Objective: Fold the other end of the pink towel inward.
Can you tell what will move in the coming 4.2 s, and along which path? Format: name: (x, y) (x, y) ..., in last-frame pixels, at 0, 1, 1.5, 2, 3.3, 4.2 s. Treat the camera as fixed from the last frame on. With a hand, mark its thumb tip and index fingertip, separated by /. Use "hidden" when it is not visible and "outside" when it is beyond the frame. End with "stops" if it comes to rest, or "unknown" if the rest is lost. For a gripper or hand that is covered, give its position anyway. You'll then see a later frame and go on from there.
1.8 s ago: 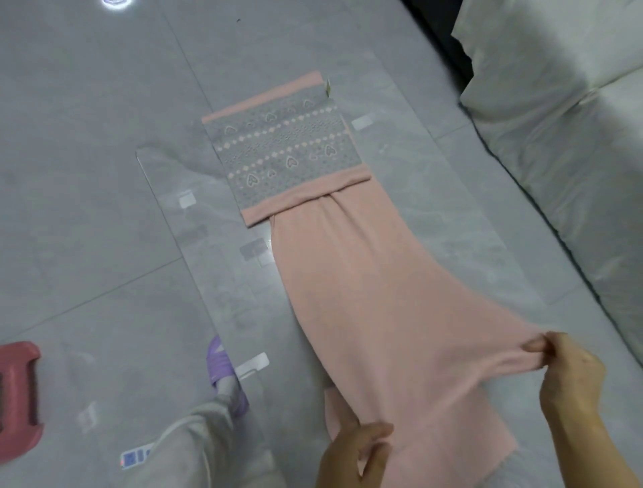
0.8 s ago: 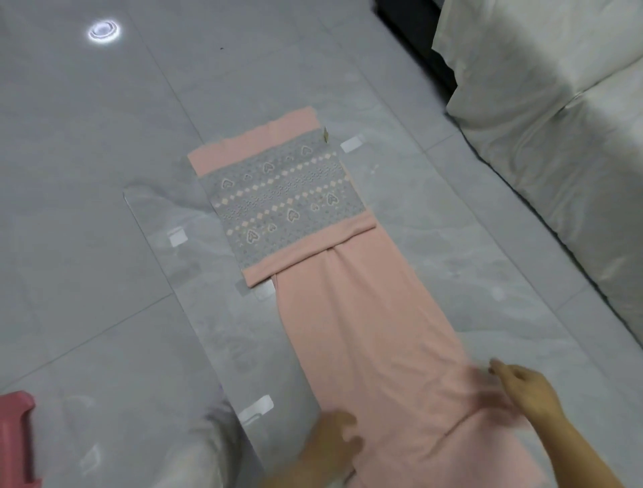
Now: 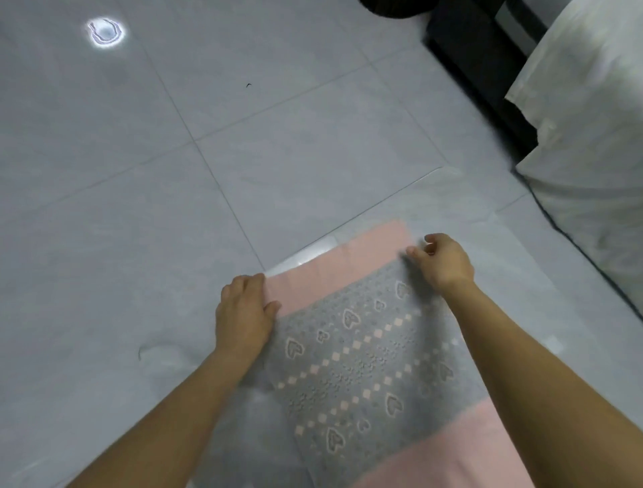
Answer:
pink towel with gray heart-patterned ends: (377, 377) (398, 415) outside outside outside (437, 473)
left hand: (275, 299)/(260, 279) outside/(295, 471) outside outside (367, 479)/(370, 452) outside
right hand: (408, 243)/(426, 238) (502, 388)/(509, 381) (583, 486)/outside outside (512, 405)/(505, 400) (495, 458)/(522, 410)

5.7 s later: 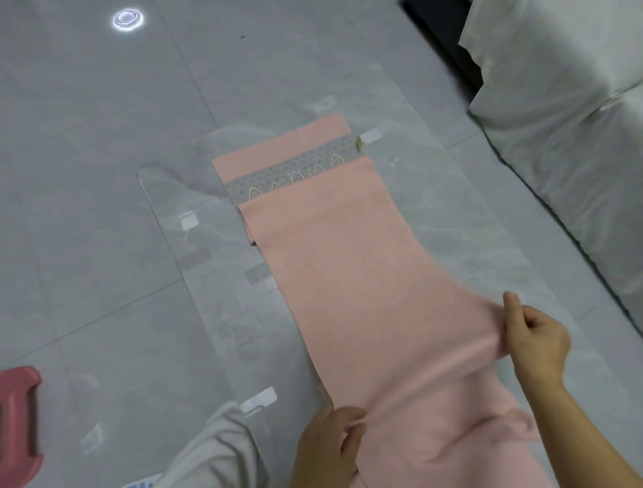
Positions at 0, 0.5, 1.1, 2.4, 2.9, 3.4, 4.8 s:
pink towel with gray heart-patterned ends: (367, 312) (359, 289) (348, 265) (366, 307) (378, 321) (390, 356) (446, 457)
left hand: (365, 421)/(362, 401) (285, 287)/(271, 275) (288, 254)/(288, 267) (349, 345)/(345, 313) (357, 395)/(349, 352) outside/(372, 437) outside
right hand: (507, 293)/(520, 337) (406, 236)/(411, 237) (396, 208)/(401, 226) (389, 277)/(395, 256) (417, 347)/(422, 325) (463, 371)/(489, 347) outside

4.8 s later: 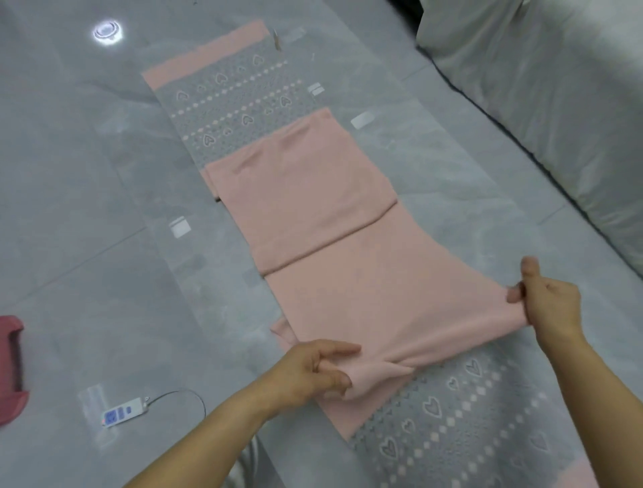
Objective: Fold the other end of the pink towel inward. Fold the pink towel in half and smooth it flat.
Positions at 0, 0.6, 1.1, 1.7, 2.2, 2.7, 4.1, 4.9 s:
pink towel with gray heart-patterned ends: (342, 267) (343, 262) (347, 261) (367, 287) (372, 300) (354, 266) (363, 297) (373, 301)
left hand: (352, 385)/(361, 349) (294, 312)/(292, 307) (342, 375)/(344, 341) (392, 464)/(402, 447) (416, 452)/(412, 418) (330, 322)/(316, 283) (421, 478)/(423, 434) outside
right hand: (526, 255)/(510, 293) (416, 256)/(426, 235) (440, 322)/(409, 305) (524, 386)/(486, 372) (540, 394)/(513, 386) (403, 302)/(396, 262) (540, 466)/(522, 385) outside

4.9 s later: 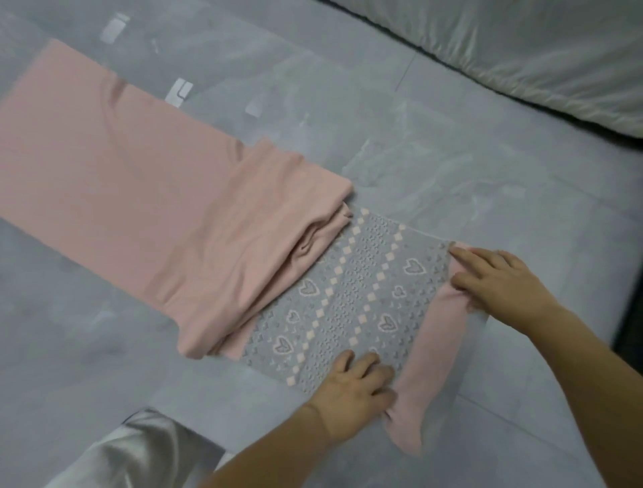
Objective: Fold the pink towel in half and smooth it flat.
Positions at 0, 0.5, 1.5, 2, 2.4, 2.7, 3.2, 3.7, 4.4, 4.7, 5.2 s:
pink towel with gray heart-patterned ends: (216, 221) (199, 216) outside outside outside outside outside outside (80, 158) (100, 163) (192, 235)
left hand: (377, 410)/(386, 399) (302, 271)/(298, 277) outside outside outside outside outside outside (66, 127)/(92, 122) (196, 185)/(217, 159) (312, 186)/(318, 177)
right hand: (485, 315)/(468, 293) (435, 234)/(423, 223) outside outside outside outside outside outside (124, 195)/(150, 177) (236, 242)/(264, 248) (260, 296)/(255, 314)

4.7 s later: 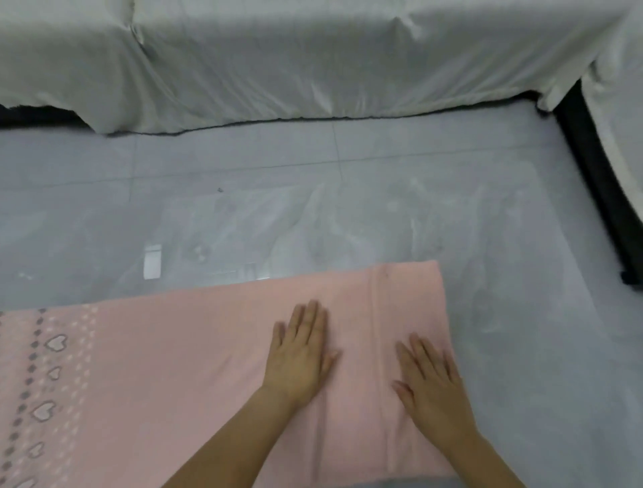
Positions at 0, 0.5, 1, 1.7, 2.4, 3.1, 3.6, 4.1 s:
pink towel with gray heart-patterned ends: (236, 387) (357, 390) (363, 380) (411, 376) (422, 373) (442, 377) (442, 366) (426, 365)
left hand: (339, 346)/(322, 311) (406, 280)/(399, 269) (421, 269)/(417, 269) (500, 257)/(505, 257) (475, 277)/(468, 255) (506, 298)/(485, 276) (495, 235)/(494, 242) (497, 263)/(489, 233)
right hand: (398, 368)/(403, 354) (445, 398)/(446, 416) (443, 452)/(445, 478) (548, 471)/(562, 464) (528, 424)/(577, 426) (560, 432)/(632, 441) (572, 435)/(625, 435) (537, 412)/(542, 413)

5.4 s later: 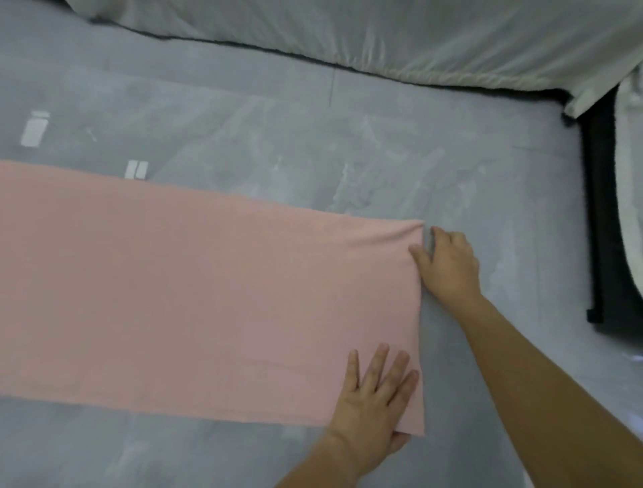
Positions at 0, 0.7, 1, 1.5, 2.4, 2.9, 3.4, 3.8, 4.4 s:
pink towel with gray heart-patterned ends: (211, 302) (104, 287) (10, 276) outside outside outside outside outside outside
left hand: (406, 452)/(405, 375) (268, 346)/(257, 336) (91, 312)/(76, 306) outside outside outside outside outside (12, 356)/(6, 325)
right hand: (413, 246)/(437, 229) (375, 211)/(362, 210) (269, 171)/(272, 168) outside outside outside outside outside (46, 220)/(36, 171)

